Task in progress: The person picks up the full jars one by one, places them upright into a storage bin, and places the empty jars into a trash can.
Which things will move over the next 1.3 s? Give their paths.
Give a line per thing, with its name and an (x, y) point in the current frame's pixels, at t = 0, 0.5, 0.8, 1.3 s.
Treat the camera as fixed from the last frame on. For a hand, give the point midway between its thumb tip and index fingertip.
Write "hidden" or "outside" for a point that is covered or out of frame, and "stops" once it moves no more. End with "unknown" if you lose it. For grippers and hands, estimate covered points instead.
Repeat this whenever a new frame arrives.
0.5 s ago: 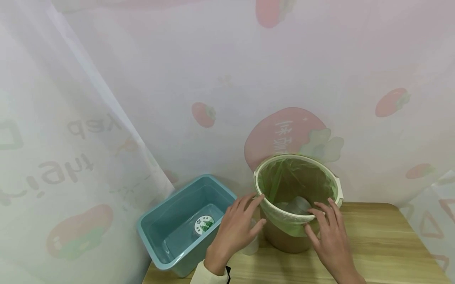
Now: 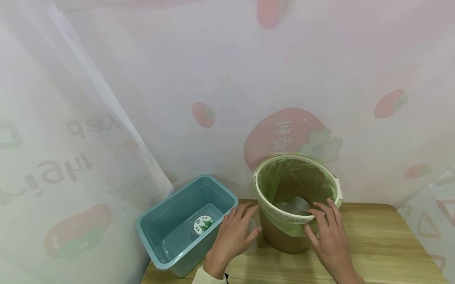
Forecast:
left hand: (251, 215) (250, 223) (250, 225) (249, 229)

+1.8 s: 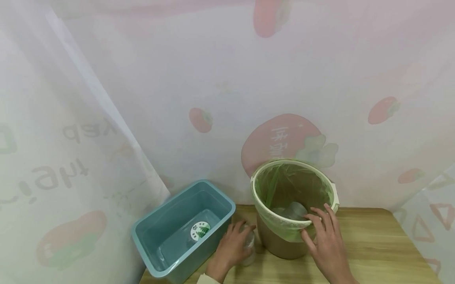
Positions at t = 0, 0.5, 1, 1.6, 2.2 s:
empty clear plastic jar: (247, 247) (242, 242) (240, 233) (246, 218) (266, 200)
left hand: (244, 236) (241, 236) (241, 223) (245, 211) (263, 194)

